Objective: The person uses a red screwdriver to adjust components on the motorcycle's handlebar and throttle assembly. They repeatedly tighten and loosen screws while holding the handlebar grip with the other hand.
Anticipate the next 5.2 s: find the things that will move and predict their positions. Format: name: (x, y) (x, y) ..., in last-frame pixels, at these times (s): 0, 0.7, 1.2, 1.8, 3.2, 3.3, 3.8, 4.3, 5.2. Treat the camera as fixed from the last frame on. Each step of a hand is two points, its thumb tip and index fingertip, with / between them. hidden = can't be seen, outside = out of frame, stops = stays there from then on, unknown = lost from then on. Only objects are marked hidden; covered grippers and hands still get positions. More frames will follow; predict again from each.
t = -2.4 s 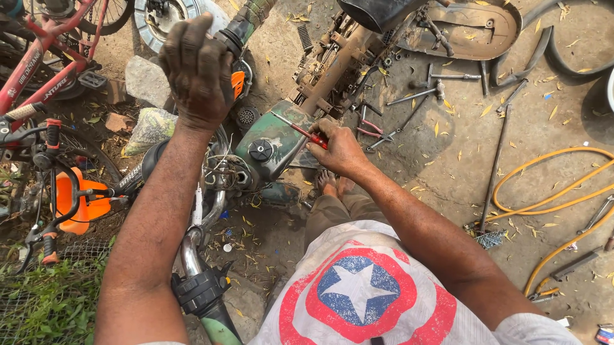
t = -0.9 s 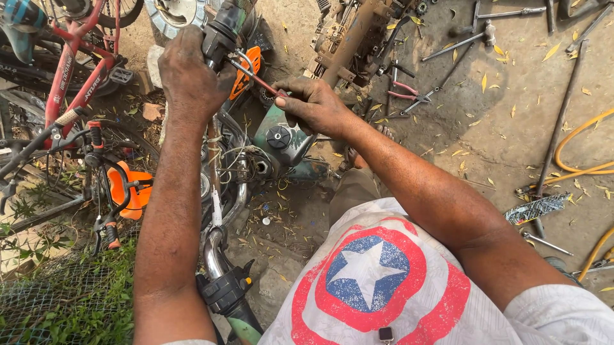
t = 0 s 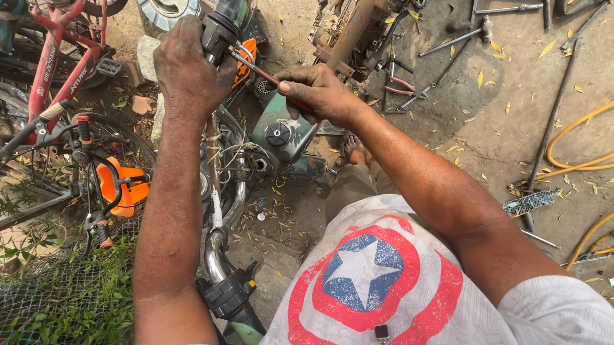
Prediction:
red screwdriver: (274, 82) (271, 72) (272, 68) (279, 85) (291, 61) (292, 63) (294, 65) (282, 71) (280, 72)
chrome motorcycle handlebar: (213, 172) (212, 167) (213, 162) (214, 166) (229, 157) (230, 158) (229, 156) hidden hidden
brake lever with black mount: (211, 36) (203, 38) (209, 34) (212, 33) (229, 15) (229, 16) (228, 15) (210, 12) (208, 10)
black throttle housing half: (225, 41) (219, 42) (224, 39) (226, 39) (241, 25) (241, 24) (241, 25) (222, 26) (221, 23)
left hand: (227, 63)/(200, 28) (225, 61)/(202, 35) (223, 57)/(206, 44) (225, 54)/(210, 39) (248, 49)/(219, 29) (247, 49)/(218, 29) (247, 46)/(220, 26) (248, 38)/(217, 27) (239, 33)/(213, 25)
right hand: (281, 86)/(271, 83) (277, 89)/(282, 72) (287, 85)/(282, 73) (285, 90)/(278, 76) (327, 67)/(323, 64) (334, 64)/(323, 68) (326, 73)/(321, 71) (303, 84)/(304, 74) (296, 87)/(297, 73)

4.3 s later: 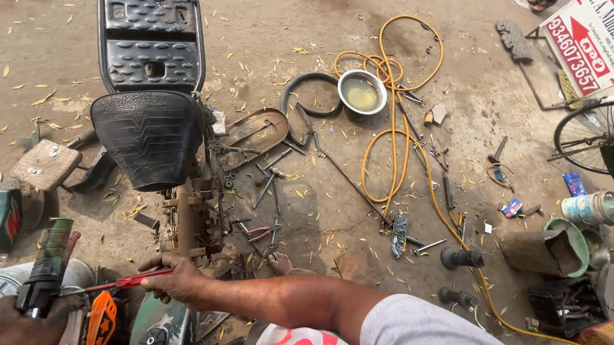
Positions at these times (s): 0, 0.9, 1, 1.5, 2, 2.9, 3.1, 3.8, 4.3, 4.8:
red screwdriver: (120, 284) (119, 286) (116, 290) (120, 282) (113, 287) (114, 283) (120, 279) (109, 277) (123, 272) (126, 284)
brake lever with black mount: (29, 292) (27, 294) (27, 295) (36, 290) (43, 286) (47, 279) (48, 278) (51, 272) stops
black throttle housing half: (47, 295) (46, 295) (46, 296) (54, 290) (61, 287) (65, 278) (68, 276) (68, 270) stops
left hand: (79, 286)/(41, 300) (69, 290)/(37, 303) (68, 293)/(37, 305) (69, 304)/(32, 317) (79, 300)/(40, 309) (82, 291)/(44, 297) (83, 290)/(46, 295) (82, 286)/(45, 293) (80, 287)/(44, 288) (75, 290)/(45, 290)
right hand: (144, 280)/(142, 273) (138, 286)/(136, 277) (140, 278)/(140, 283) (136, 288)/(142, 281) (127, 290)/(129, 286) (128, 288)/(122, 280) (128, 288)/(117, 275) (122, 280)/(104, 270) (137, 280)/(131, 268) (124, 285)/(118, 284)

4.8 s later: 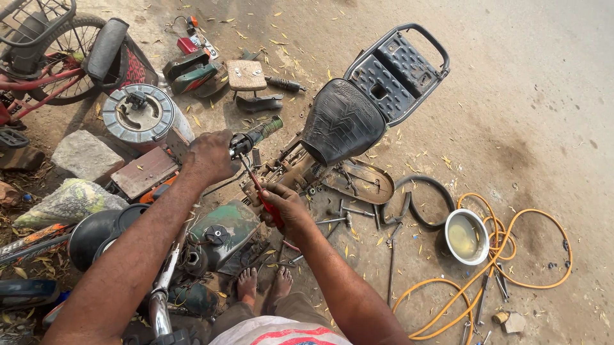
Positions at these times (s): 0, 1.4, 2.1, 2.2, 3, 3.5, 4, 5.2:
red screwdriver: (262, 193) (264, 179) (265, 186) (264, 186) (275, 155) (265, 153) (265, 155) (269, 156)
black throttle housing half: (244, 148) (243, 150) (243, 157) (242, 157) (242, 160) (239, 159) (248, 155) (247, 159)
black throttle cable with metal tip: hidden (224, 180) (224, 180) (224, 180) (224, 180) (221, 174) (228, 167) (226, 171)
left hand: (234, 164)/(224, 148) (235, 166)/(225, 148) (242, 126)/(232, 150) (235, 124)/(238, 145) (239, 140)/(239, 143) stops
right hand: (263, 193)/(257, 187) (273, 190)/(274, 178) (271, 192)/(268, 184) (269, 194)/(267, 185) (254, 153)/(260, 150) (243, 151)/(249, 145) (241, 148)/(246, 140) (247, 150)/(248, 144)

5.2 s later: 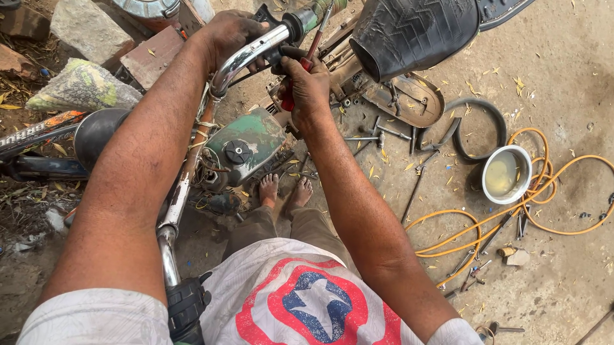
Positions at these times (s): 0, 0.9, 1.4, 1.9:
chrome motorcycle handlebar: (195, 153) (196, 151) (207, 159) (207, 159)
brake lever with black mount: (262, 17) (260, 16) (225, 5) outside
black throttle cable with metal tip: (248, 75) (252, 72) (251, 88) (249, 89)
left hand: (270, 24)/(273, 32) (266, 23)/(270, 34) outside outside
right hand: (279, 46)/(280, 36) (285, 57)/(284, 47) (288, 54)/(283, 62) (286, 59)/(283, 63)

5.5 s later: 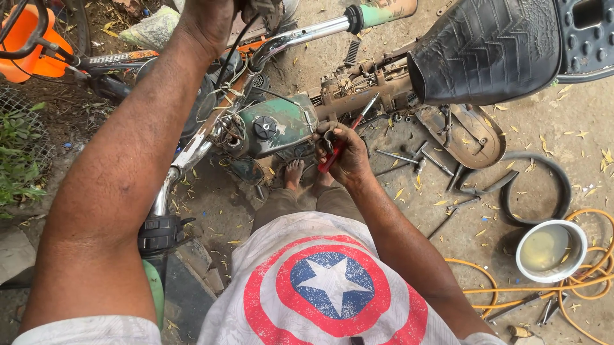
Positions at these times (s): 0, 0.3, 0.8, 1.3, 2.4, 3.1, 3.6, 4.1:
red screwdriver: (348, 132) (348, 138) (351, 134) (347, 136) (332, 140) (302, 157) (306, 146) (299, 152)
brake lever with black mount: (264, 11) (316, 78) (317, 69) (308, 80) stops
black throttle housing half: (327, 142) (329, 142) (329, 147) (320, 155) (307, 150) (278, 164) (275, 162) (268, 163)
black throttle cable with metal tip: (288, 102) (295, 107) (312, 129) (291, 107) (288, 109) (278, 112) (284, 107) (278, 111)
left hand: (279, 21)/(248, 16) (321, 90)/(291, 59) (325, 116)/(336, 4) (309, 157)/(310, 152) (299, 135)/(306, 137) (273, 167)/(276, 158) (258, 164)/(271, 159) (271, 171)/(273, 161)
right hand: (339, 128)/(323, 127) (339, 130)/(325, 129) (338, 137)/(325, 137) (330, 144)/(319, 138) (329, 158)/(320, 147) (296, 164)/(292, 154) (291, 145)/(296, 148) (287, 151)/(288, 152)

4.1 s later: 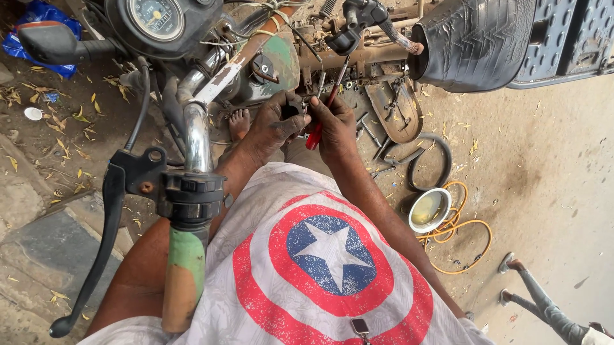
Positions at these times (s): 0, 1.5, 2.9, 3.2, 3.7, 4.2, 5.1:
red screwdriver: (328, 103) (307, 123) (319, 118) (318, 121) (322, 121) (326, 116) (329, 111)
black throttle housing half: (295, 109) (278, 126) (289, 128) (293, 122) (312, 122) (305, 121) (285, 117)
black throttle cable with metal tip: (315, 53) (295, 76) (307, 71) (307, 71) (311, 74) (313, 71) (311, 65)
left hand: (306, 119)/(301, 109) (272, 100)/(273, 113) (303, 145)/(295, 131) (303, 139)/(294, 108) (309, 136)/(310, 105) (305, 124)/(305, 110) (273, 97)/(293, 107)
right hand: (316, 100)/(314, 101) (292, 126)/(293, 129) (314, 111)/(307, 112) (316, 111)/(309, 114) (322, 116)/(313, 117) (324, 105)/(314, 111) (314, 105)/(313, 111)

